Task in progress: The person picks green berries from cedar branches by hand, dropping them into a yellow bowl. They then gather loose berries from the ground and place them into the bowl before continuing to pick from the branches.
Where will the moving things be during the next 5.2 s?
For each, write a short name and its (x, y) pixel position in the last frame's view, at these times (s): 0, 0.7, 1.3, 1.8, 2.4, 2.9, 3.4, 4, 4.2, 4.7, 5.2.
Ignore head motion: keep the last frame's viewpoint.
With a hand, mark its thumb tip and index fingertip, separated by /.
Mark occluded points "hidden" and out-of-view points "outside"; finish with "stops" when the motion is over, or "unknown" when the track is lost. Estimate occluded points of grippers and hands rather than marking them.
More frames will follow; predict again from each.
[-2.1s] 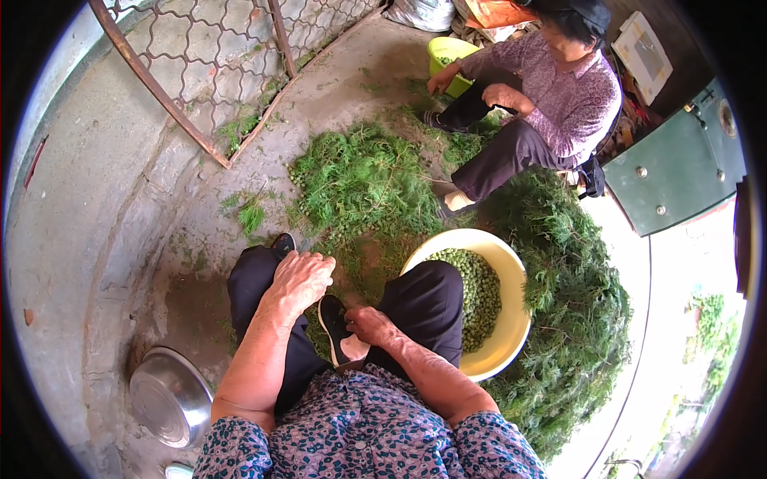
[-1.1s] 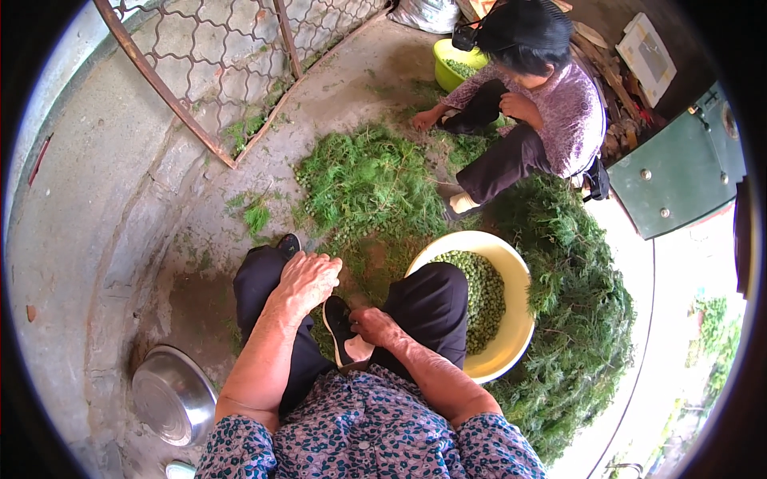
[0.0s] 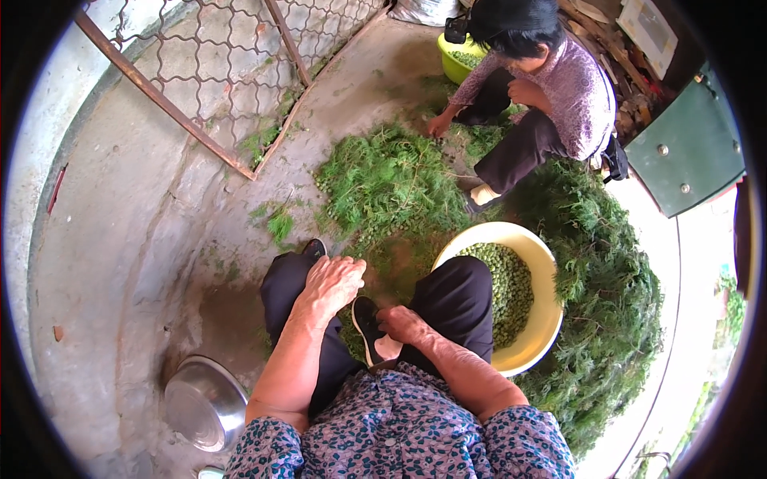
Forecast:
left hand: (360, 283)/(360, 264) (359, 285)/(361, 264) (360, 286)/(361, 266) (360, 286)/(360, 266) (359, 285)/(360, 265) (359, 286)/(360, 265) (355, 283)/(355, 262) (348, 230)/(347, 210) (333, 244)/(333, 226) (314, 255)/(320, 227) (313, 261)/(320, 231)
right hand: (379, 329)/(380, 323) (379, 329)/(380, 322) (381, 330)/(380, 322) (381, 329)/(381, 322) (381, 329)/(381, 321) (381, 329)/(381, 321) (382, 323)/(379, 313) (437, 253)/(434, 248) (399, 287)/(398, 286) (422, 267)/(438, 259) (411, 271)/(417, 262)

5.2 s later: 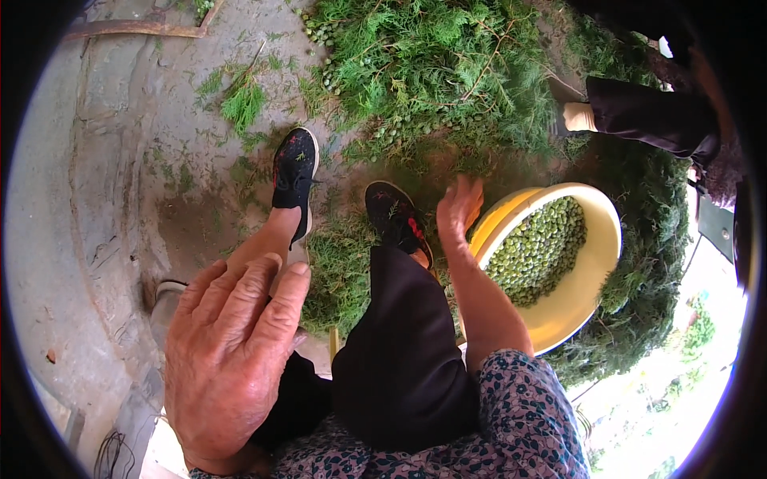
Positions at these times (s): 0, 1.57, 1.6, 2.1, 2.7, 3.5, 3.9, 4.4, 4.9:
left hand: (291, 336)/(298, 264) (302, 346)/(319, 287) (304, 344)/(321, 284) (298, 352)/(318, 290) (297, 344)/(316, 286) (283, 340)/(296, 278) (288, 340)/(299, 279) (292, 348)/(310, 288) (289, 345)/(306, 286)
right hand: (449, 188)/(461, 176) (507, 219)/(514, 202) (488, 215)/(492, 199) (441, 211)/(450, 206) (515, 246)/(521, 235) (443, 234)/(449, 230) (433, 230)/(444, 229) (425, 247)/(432, 240) (521, 243)/(532, 234)

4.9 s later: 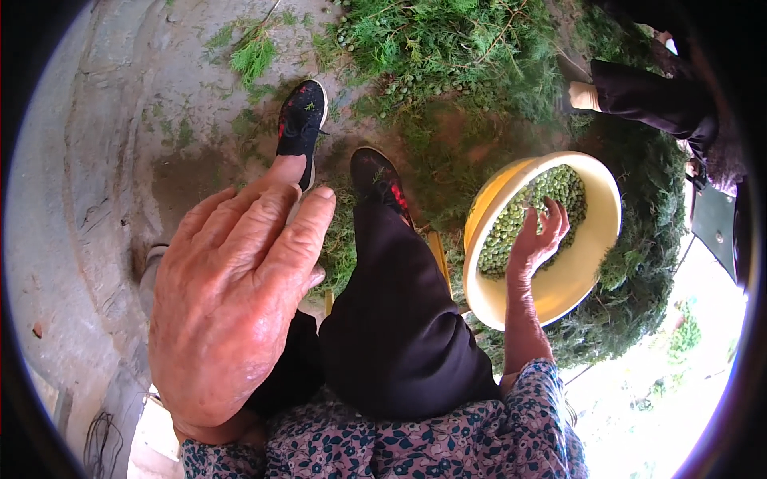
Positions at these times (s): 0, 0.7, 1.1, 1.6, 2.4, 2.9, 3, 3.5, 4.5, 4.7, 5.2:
handful of green cedar berries: hidden hidden hidden hidden hidden hidden (404, 125) (403, 120) (397, 118) (395, 117) (398, 109)
left hand: (296, 271)/(328, 186) (294, 284)/(327, 192) (297, 291)/(331, 197) (308, 282)/(336, 195) (323, 289)/(344, 204) (317, 281)/(334, 209) (317, 285)/(336, 212) (296, 265)/(335, 213) (303, 269)/(349, 213) (312, 289)/(352, 209) (337, 281)/(352, 219)
right hand: (525, 203)/(536, 195) (413, 173)/(413, 157) (415, 190)/(410, 174) (408, 158)/(398, 137) (416, 153)/(416, 142) (397, 133)/(398, 124) (398, 125)/(401, 117) (394, 120)/(397, 114) (390, 113)/(394, 105) (390, 119)/(394, 112) (380, 115)/(381, 101)

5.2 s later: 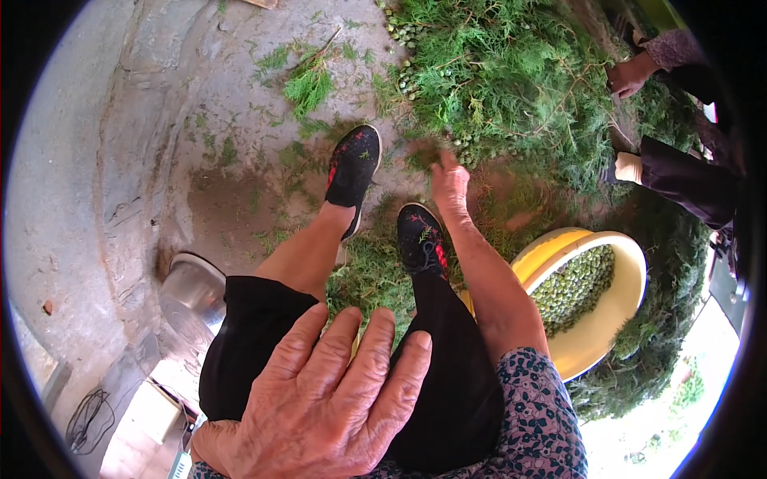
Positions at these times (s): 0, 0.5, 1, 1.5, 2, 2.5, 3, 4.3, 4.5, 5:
handful of green cedar berries: (445, 163) (449, 156) (454, 148) (453, 173) (452, 199) (563, 258) hidden hidden hidden hidden
left hand: (397, 381)/(422, 337) (392, 393)/(411, 341) (395, 395)/(414, 345) (401, 380)/(430, 335) (401, 385)/(433, 342) (386, 385)/(429, 335) (376, 390)/(422, 335) (389, 383)/(423, 336) (393, 397)/(415, 346) (388, 394)/(413, 343)
right hand: (427, 167)/(430, 152) (436, 149)/(454, 131) (446, 150)/(448, 145) (425, 195)/(416, 186) (445, 203)/(445, 191) (541, 260)/(543, 246) (454, 243)/(456, 217) (470, 160)/(462, 141) (480, 184)/(481, 169) (459, 155)/(465, 145)

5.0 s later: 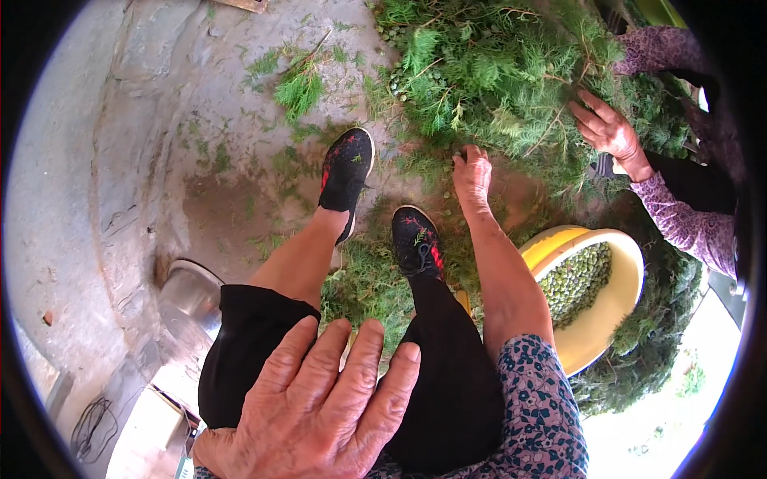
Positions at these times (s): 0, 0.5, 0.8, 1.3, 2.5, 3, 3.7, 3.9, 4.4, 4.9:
left hand: (386, 400)/(411, 351) (375, 396)/(423, 349) (372, 402)/(421, 357) (380, 400)/(429, 355) (392, 397)/(430, 352) (390, 400)/(427, 355) (395, 396)/(428, 354) (396, 396)/(433, 353) (392, 399)/(431, 356) (403, 395)/(436, 349)
right hand: (458, 156)/(465, 145) (445, 150)/(452, 141) (464, 168)/(467, 162) (443, 167)/(447, 154) (430, 186)/(429, 181) (462, 182)/(473, 177) (478, 189)/(478, 185) (463, 178)/(465, 178) (476, 188)/(477, 185) (460, 189)/(467, 180)

